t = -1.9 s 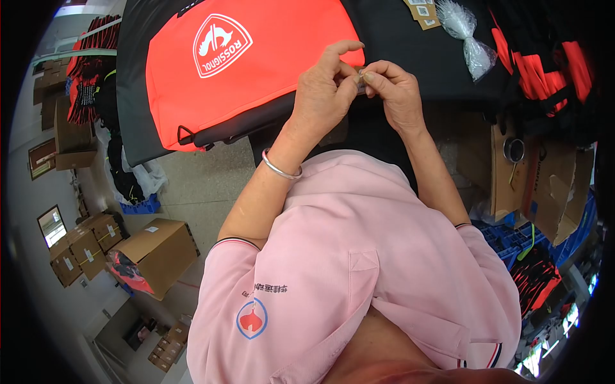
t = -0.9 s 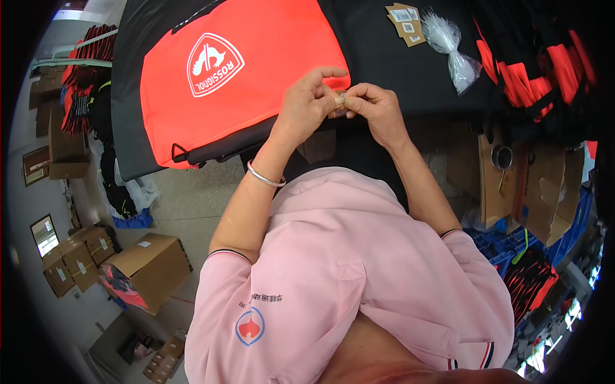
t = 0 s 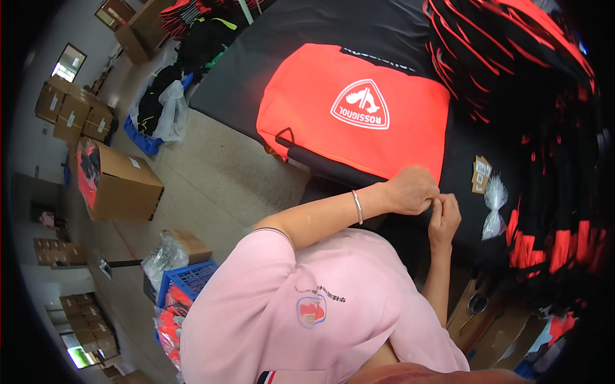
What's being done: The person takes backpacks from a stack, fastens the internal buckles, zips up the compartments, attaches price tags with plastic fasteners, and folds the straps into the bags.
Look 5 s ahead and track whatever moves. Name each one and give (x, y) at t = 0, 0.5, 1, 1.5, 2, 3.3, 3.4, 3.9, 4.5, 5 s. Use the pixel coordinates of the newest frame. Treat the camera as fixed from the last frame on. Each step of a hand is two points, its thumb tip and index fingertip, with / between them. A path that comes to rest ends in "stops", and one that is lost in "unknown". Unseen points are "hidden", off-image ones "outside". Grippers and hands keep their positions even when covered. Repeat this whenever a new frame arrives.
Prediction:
red and black Rossignol backpack: (356, 115) (356, 115) (342, 122) (302, 43) (327, 9) (326, 3) (324, 1) outside stops
brown cardboard price tag: hidden hidden hidden (392, 68) (360, 46) (357, 31) stops
left hand: (431, 199)/(425, 198) (412, 190)/(418, 172) (266, 137)/(268, 134) (232, 107)/(229, 95) (308, 67)/(302, 63) (311, 70)/(311, 69) (311, 70)/(311, 68) (312, 69)/(312, 68) (324, 73)/(317, 61) (313, 219)/(317, 197)
right hand: (439, 199)/(438, 203) (447, 193)/(442, 197) (429, 176)/(430, 168) (407, 52)/(408, 29) (370, 31)/(372, 32) (378, 20)/(383, 17) (377, 19)/(379, 17) (381, 25)/(391, 21) (370, 137)/(371, 120) (497, 110)/(503, 96)

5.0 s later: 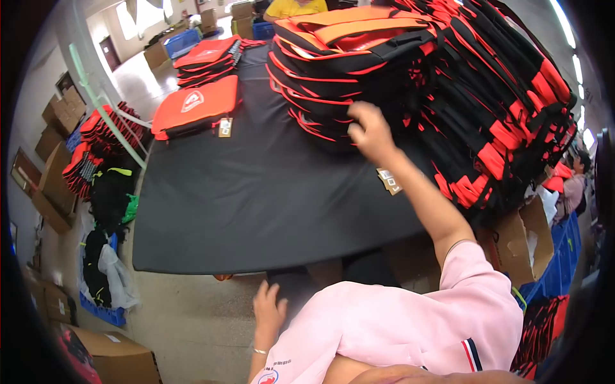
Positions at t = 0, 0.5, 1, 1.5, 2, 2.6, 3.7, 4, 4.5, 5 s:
red and black Rossignol backpack: (354, 35) (322, 79) (285, 239) (275, 230) (282, 237) (271, 245) (275, 250) (276, 252) (270, 253) (286, 264)
left hand: (286, 304)/(276, 287) (243, 311)/(244, 300) (239, 307)/(231, 298) (257, 243)/(237, 226) (334, 238)/(317, 223) (258, 279)/(247, 267) (309, 282)/(305, 269) (307, 271)/(305, 261) (297, 269)/(298, 267) (287, 283)/(287, 282)
right hand: (357, 127)/(354, 112) (305, 155)/(306, 150) (325, 279)/(320, 273) (357, 233)/(355, 229) (345, 261)/(338, 255) (334, 252)/(329, 234) (309, 256)/(312, 259) (307, 254)/(308, 258) (313, 275)/(307, 276) (315, 283)/(309, 284)

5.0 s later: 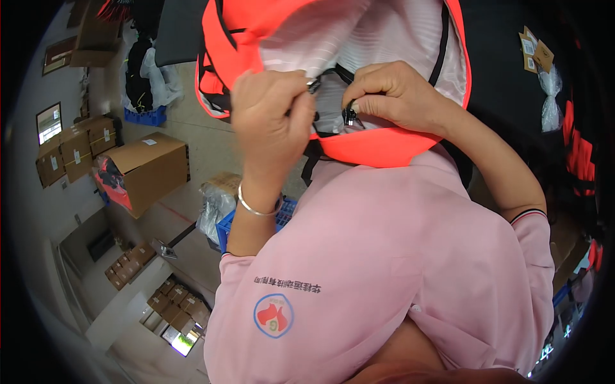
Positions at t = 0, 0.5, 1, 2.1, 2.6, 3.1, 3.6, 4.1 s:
red and black Rossignol backpack: (329, 60) (328, 66) (333, 68) (332, 65) (332, 68) stops
left hand: (309, 92)/(306, 91) (340, 101)/(349, 92) (345, 105)/(357, 97) (346, 107)/(357, 99) (350, 106)/(358, 103) (349, 108)/(360, 105) (349, 113)/(356, 102) (347, 113)/(355, 105)
right hand: (360, 110)/(350, 106) (361, 124)/(359, 123) (368, 117)/(365, 122) (369, 109)/(367, 115) (369, 115)/(369, 122) (372, 112)/(370, 119) (370, 118)/(367, 125) (375, 105)/(370, 111)

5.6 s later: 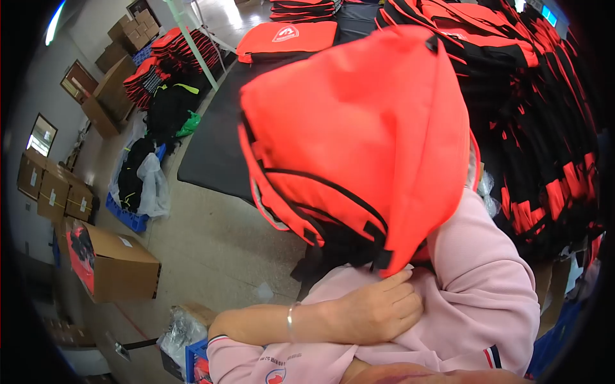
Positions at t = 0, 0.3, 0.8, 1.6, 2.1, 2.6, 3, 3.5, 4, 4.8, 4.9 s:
red and black Rossignol backpack: (357, 149) (329, 190) (325, 259) (363, 224) (431, 274) (346, 247) (390, 249) (424, 237) (422, 241) (413, 233) (409, 232)
left hand: (407, 315)/(410, 310) (347, 162)/(303, 93) (398, 237)/(394, 234) (269, 364)/(99, 289) unknown
right hand: (339, 155)/(319, 140) (356, 183)/(327, 162) (385, 185)/(382, 185) (409, 187)/(421, 188) (428, 236)/(444, 231) (406, 241)/(406, 218) (430, 247)/(427, 234) (453, 225)/(457, 219) (436, 219)/(436, 216) (440, 179)/(447, 175) (437, 181)/(445, 180)

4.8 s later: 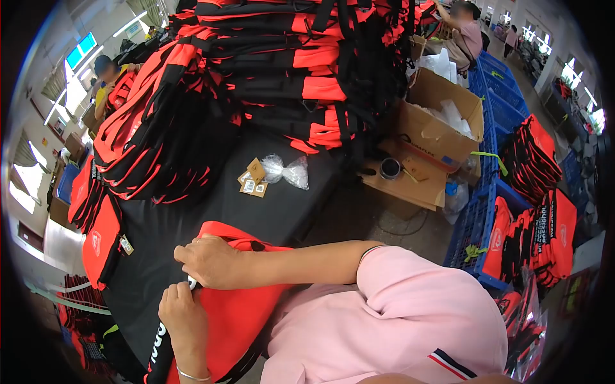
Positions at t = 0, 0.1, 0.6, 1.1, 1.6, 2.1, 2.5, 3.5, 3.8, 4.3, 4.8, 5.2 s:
red and black Rossignol backpack: (223, 312) (222, 314) (231, 320) (111, 276) (115, 302) (115, 317) (124, 331) (130, 337) (154, 341) (176, 334) (166, 357) (177, 348)
left hand: (196, 293)/(191, 296) (195, 292)/(192, 295) (212, 301)/(206, 301) (66, 328)/(61, 324) (72, 277)/(65, 284) (57, 305)/(60, 313) (69, 311)/(63, 311) (192, 346)/(188, 337) (196, 341)/(194, 329) (245, 334)/(236, 330) (181, 318)/(173, 318) (172, 310)/(172, 307)
right hand: (192, 269)/(190, 262) (195, 269)/(195, 264) (208, 291)/(198, 281) (105, 128)/(104, 129) (79, 229)/(76, 221) (117, 231)/(115, 232) (145, 262)/(131, 223) (71, 272)/(62, 243) (113, 297)/(101, 277) (261, 257)/(238, 250) (181, 294)/(155, 260) (171, 247)/(163, 254)

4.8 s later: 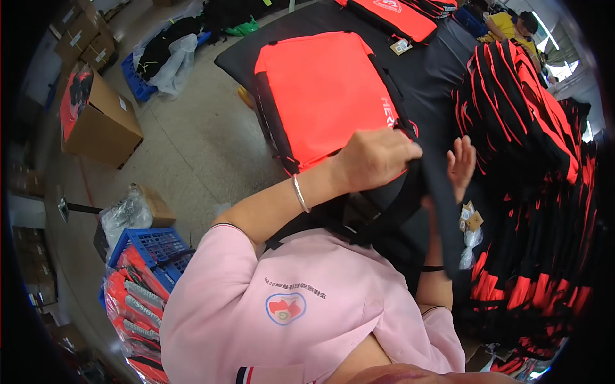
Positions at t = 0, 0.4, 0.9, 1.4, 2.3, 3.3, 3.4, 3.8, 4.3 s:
red and black Rossignol backpack: (329, 101) (335, 117) (349, 119) (349, 124) (350, 122) (346, 125) (349, 123) (334, 101) (343, 122)
left hand: (406, 158)/(417, 154) (401, 134)/(405, 136) (418, 182)/(438, 177) (369, 174)/(366, 156) (364, 178)/(362, 164) (392, 141)/(384, 140) (402, 144)/(393, 144) (399, 158)/(392, 158) (400, 160)/(392, 160)
right hand: (442, 174)/(473, 144) (491, 180)/(479, 158) (485, 173)/(489, 141) (434, 164)/(426, 163) (454, 192)/(449, 183) (395, 214)/(397, 210) (383, 180)/(385, 184) (354, 119)/(355, 119) (329, 156)/(329, 154)

